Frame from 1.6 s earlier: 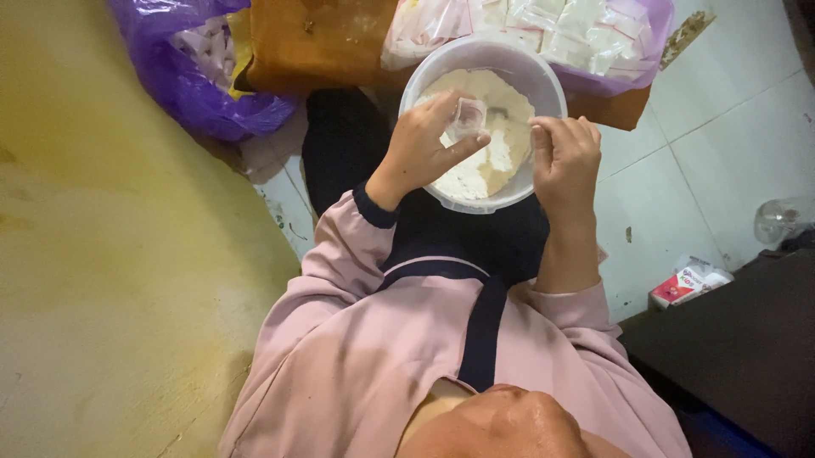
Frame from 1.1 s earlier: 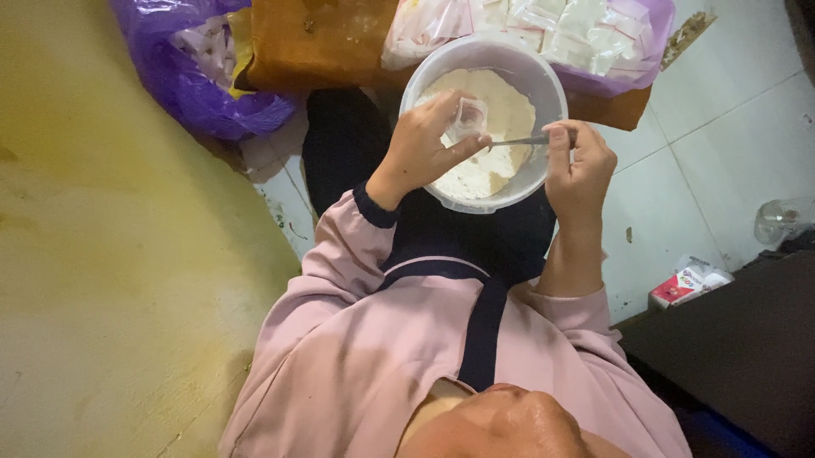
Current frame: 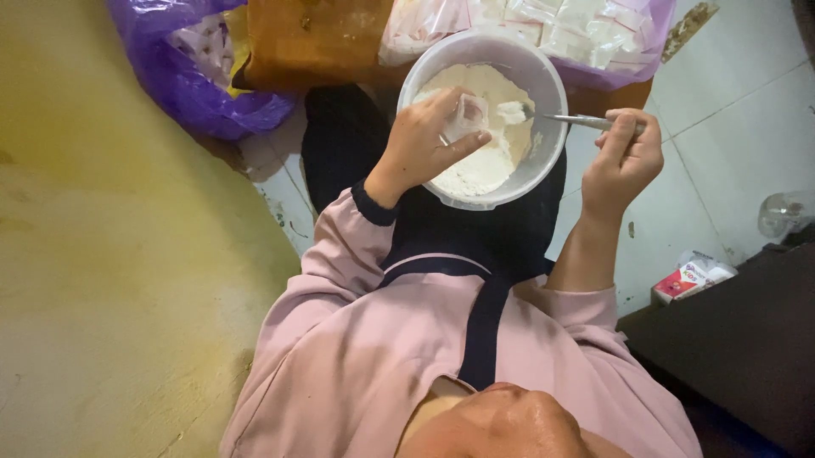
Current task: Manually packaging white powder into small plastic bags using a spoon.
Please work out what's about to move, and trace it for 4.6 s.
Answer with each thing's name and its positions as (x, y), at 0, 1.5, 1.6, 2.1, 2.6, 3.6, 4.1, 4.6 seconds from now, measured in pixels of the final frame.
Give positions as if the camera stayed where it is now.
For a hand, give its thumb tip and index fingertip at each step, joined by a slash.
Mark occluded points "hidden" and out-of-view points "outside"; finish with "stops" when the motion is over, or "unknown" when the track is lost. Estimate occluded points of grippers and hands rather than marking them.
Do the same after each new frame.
metal spoon: (569, 120) (543, 138) (561, 133) (543, 101) (518, 135) (583, 120) (591, 120) (561, 136)
right hand: (634, 116)/(608, 119) (598, 164)/(590, 156) (625, 172)/(610, 163) (554, 125)/(552, 113) (535, 134)/(532, 134) (647, 115)/(631, 115) (670, 120)/(647, 121) (633, 144)/(620, 144)

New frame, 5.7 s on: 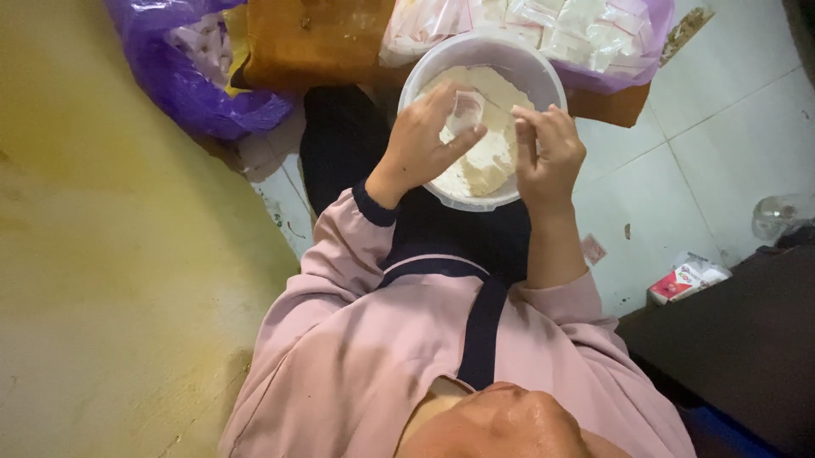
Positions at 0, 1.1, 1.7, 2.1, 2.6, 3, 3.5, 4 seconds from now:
metal spoon: (514, 116) (503, 127) (500, 127) (501, 130) (546, 127) (587, 127) (587, 131) (529, 143)
small clear plastic bag: (465, 111) (461, 110) (462, 110) (462, 111) (461, 113) (463, 116) (471, 126) (473, 123)
left hand: (481, 126)/(469, 95) (483, 129)/(463, 92) (484, 130)/(462, 87) (484, 131)/(463, 93) (481, 131)/(465, 94) (483, 136)/(463, 89) stops
right hand: (517, 118)/(514, 113) (495, 127)/(495, 122) (494, 127)/(494, 126) (510, 122)/(508, 127) (591, 124)/(577, 126) (647, 129)/(631, 128) (659, 137)/(643, 135) (566, 159)/(562, 162)

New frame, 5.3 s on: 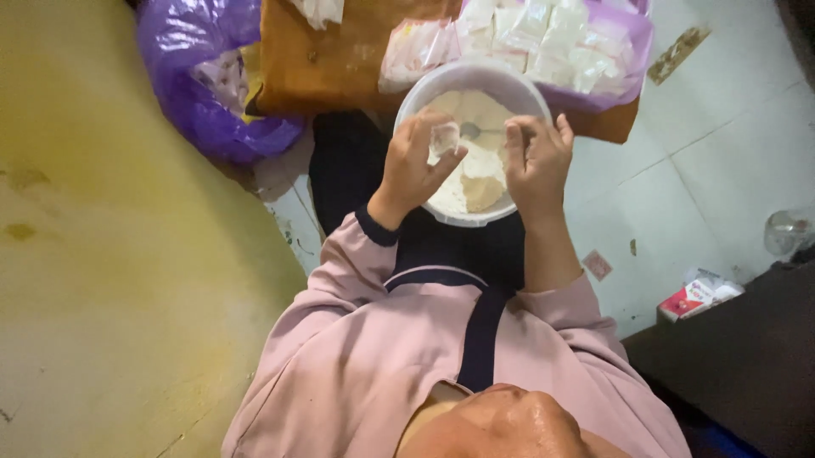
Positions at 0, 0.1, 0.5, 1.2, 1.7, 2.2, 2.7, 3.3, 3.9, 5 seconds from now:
metal spoon: (497, 131) (496, 136) (493, 150) (498, 126) (512, 125) (493, 131) (497, 146) (543, 138) (502, 151) (493, 131)
left hand: (466, 148)/(451, 120) (466, 153)/(453, 126) (465, 160)/(451, 137) (467, 140)/(449, 110) (453, 142)/(436, 112) (462, 155)/(443, 114) (463, 151)/(443, 120) (467, 149)/(447, 127) (467, 148)/(445, 121) (467, 153)/(444, 120)
right hand: (509, 125)/(507, 127) (508, 129)/(506, 131) (503, 145)/(502, 144) (514, 117)/(511, 122) (538, 126)/(532, 125) (505, 131)/(503, 129) (519, 125)/(510, 131) (592, 131)/(584, 129) (540, 157)/(535, 152) (516, 123)/(511, 126)

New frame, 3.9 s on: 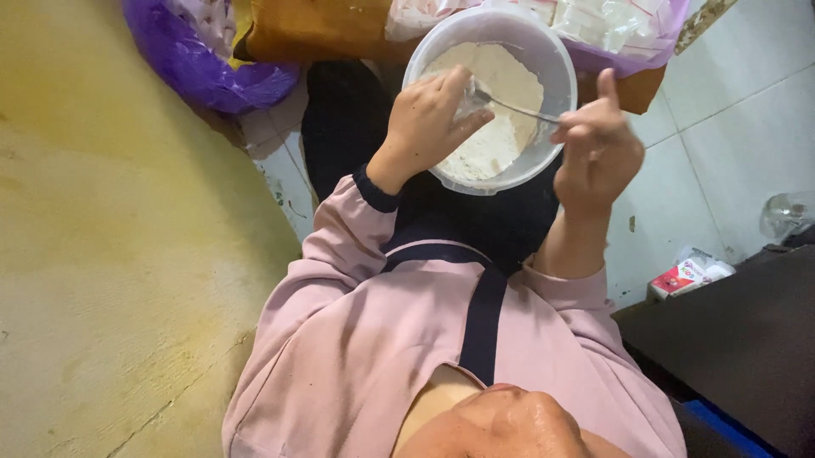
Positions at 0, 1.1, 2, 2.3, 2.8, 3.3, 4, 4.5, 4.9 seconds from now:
metal spoon: (532, 114) (519, 91) (522, 93) (519, 103) (518, 111) (578, 95) (563, 109) (575, 111) (523, 97)
right hand: (577, 123)/(570, 117) (547, 82)/(540, 86) (545, 81)/(539, 86) (542, 82)/(537, 91) (558, 84)/(541, 102) (651, 86)/(634, 84) (641, 103)/(611, 100) (637, 151)/(617, 122) (550, 86)/(537, 90)

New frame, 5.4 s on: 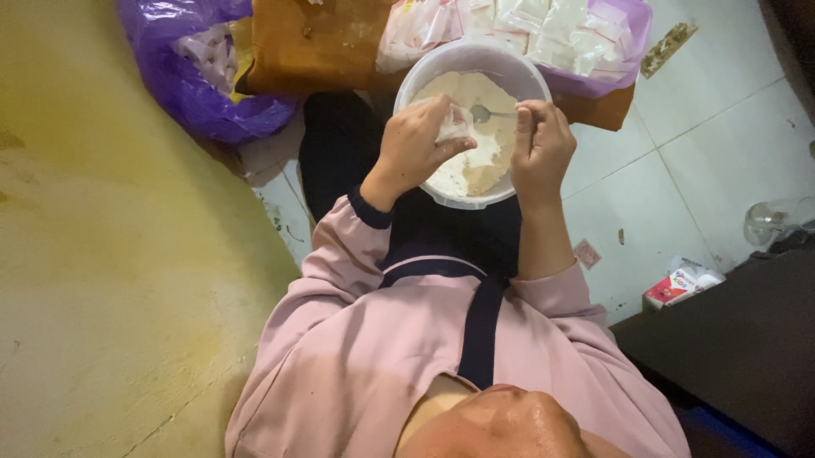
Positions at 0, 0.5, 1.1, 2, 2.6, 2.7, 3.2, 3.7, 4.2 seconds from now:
metal spoon: (504, 114) (501, 128) (501, 132) (511, 131) (514, 130) (514, 130) (514, 131) (548, 117) (566, 114)
right hand: (525, 108)/(516, 111) (516, 107)/(512, 118) (524, 109)/(516, 126) (552, 110)/(530, 124) (556, 110)/(534, 120) (557, 111)/(534, 121) (559, 113)/(536, 123) (609, 111)/(581, 110) (634, 110)/(612, 109)

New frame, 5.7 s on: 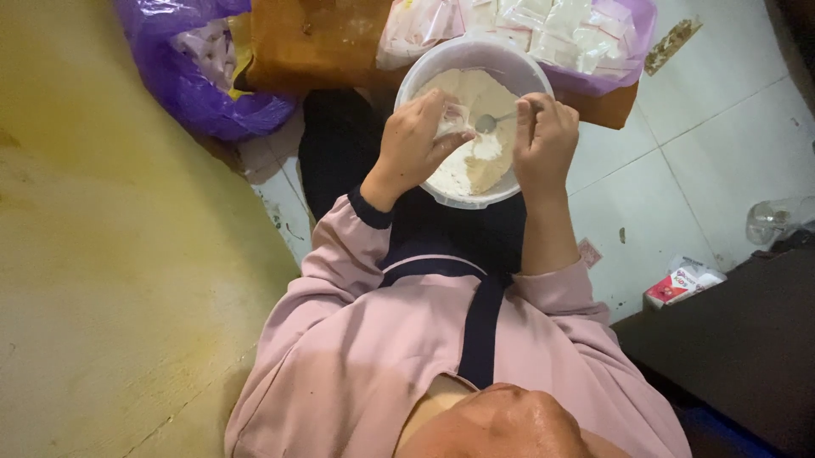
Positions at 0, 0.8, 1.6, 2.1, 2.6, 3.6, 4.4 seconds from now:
metal spoon: (507, 116) (530, 121) (555, 121) (554, 122) (504, 113) (505, 129) (516, 126)
right hand: (524, 100)/(519, 107) (573, 105)/(548, 113) (624, 116)/(607, 120) (611, 159)/(590, 139) (535, 101)/(521, 107) (531, 105)/(518, 124) (555, 107)/(532, 119)

